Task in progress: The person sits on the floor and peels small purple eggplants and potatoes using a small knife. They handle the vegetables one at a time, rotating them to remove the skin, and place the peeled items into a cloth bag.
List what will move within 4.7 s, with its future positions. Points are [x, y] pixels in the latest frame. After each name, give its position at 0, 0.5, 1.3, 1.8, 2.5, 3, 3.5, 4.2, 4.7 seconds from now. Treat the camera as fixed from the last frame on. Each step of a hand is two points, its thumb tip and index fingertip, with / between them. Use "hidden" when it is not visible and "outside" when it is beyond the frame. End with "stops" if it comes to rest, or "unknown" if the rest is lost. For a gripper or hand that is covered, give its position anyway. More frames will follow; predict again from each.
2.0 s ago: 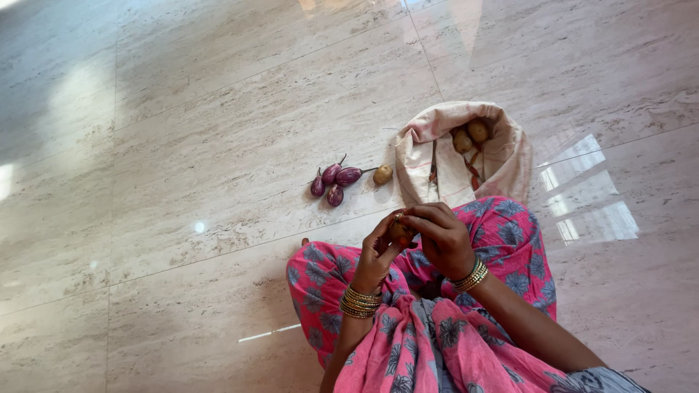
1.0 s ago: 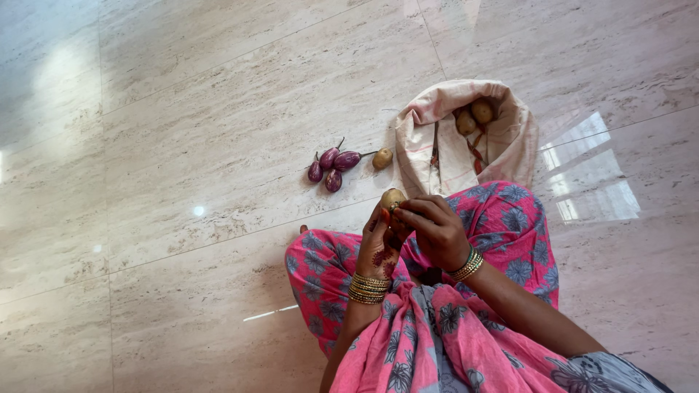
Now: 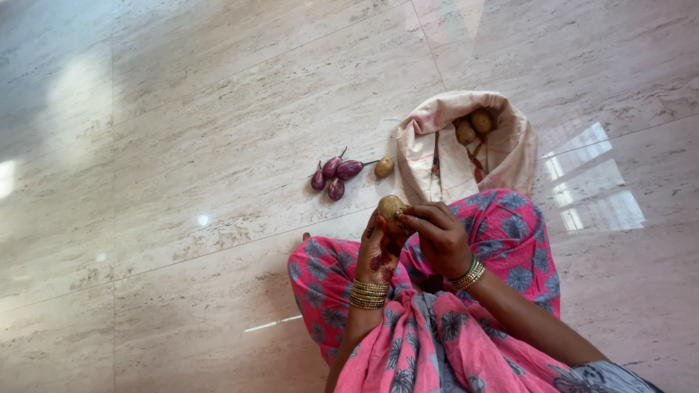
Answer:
oval brown potato: [391, 210] [394, 215] [388, 213] [389, 211] [389, 213] [388, 214] [391, 221] [382, 224] [387, 219]

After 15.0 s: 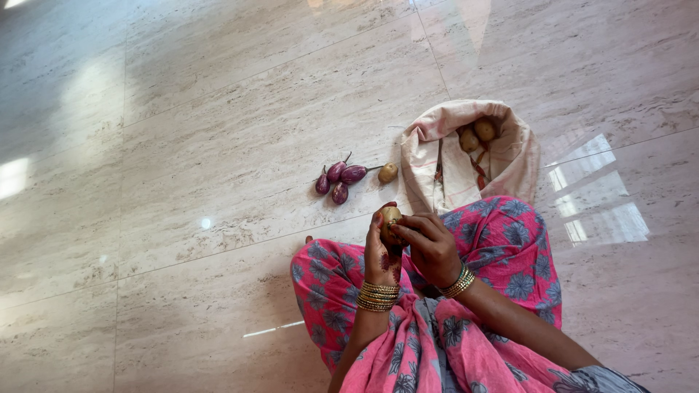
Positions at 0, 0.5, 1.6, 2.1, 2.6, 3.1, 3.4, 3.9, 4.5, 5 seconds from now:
oval brown potato: [391, 223] [394, 224] [385, 219] [384, 216] [396, 224] [400, 218] [398, 214] [395, 211] [396, 206] [392, 203]
small knife: [392, 224] [396, 219] [391, 224] [391, 222] [396, 211] [398, 207] [395, 212] [397, 213] [396, 212] [394, 217]
right hand: [408, 235]/[396, 224] [411, 231]/[399, 219] [407, 233]/[395, 223] [410, 229]/[397, 220] [413, 223]/[402, 210] [416, 218]/[404, 208] [415, 222]/[401, 212] [414, 224]/[401, 214] stops

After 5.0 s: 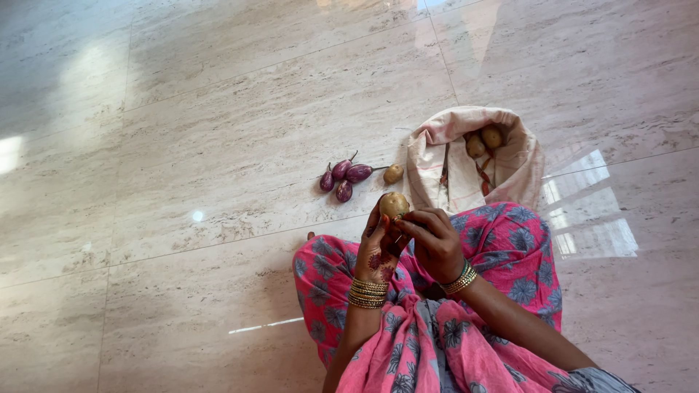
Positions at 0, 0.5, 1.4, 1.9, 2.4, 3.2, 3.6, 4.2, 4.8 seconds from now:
oval brown potato: [394, 206] [395, 209] [397, 210] [400, 220] [404, 217] [402, 215] [400, 212] stops
left hand: [384, 217]/[387, 198] [384, 219]/[389, 201] [399, 224]/[390, 195] [408, 231]/[404, 202] [407, 230]/[403, 202] [394, 223]/[398, 202] [392, 221]/[394, 199] [389, 219]/[392, 198] [387, 218]/[391, 199]
right hand: [414, 229]/[401, 219] [416, 234]/[400, 222] [423, 226]/[409, 217] [427, 224]/[413, 211] [422, 229]/[407, 218] [425, 224]/[412, 213] [423, 227]/[409, 216] [422, 229]/[409, 218] [418, 231]/[405, 220]

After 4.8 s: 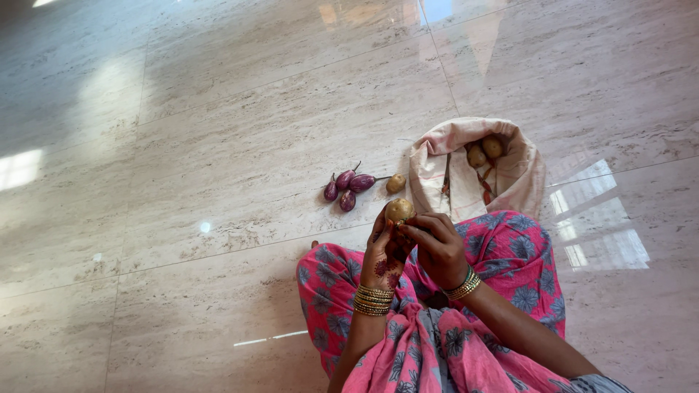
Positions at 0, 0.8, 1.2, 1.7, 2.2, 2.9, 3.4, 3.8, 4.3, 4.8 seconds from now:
oval brown potato: [400, 212] [400, 212] [400, 212] [398, 210] [397, 211] [395, 213] [394, 212] [400, 218] [400, 223] [398, 233]
left hand: [388, 222]/[391, 204] [390, 222]/[395, 204] [388, 221]/[393, 203] [386, 220]/[392, 203] [388, 222]/[389, 203] [388, 224]/[389, 204] [385, 223]/[388, 206] [387, 224]/[394, 207] [391, 226]/[399, 209] [389, 227]/[402, 215]

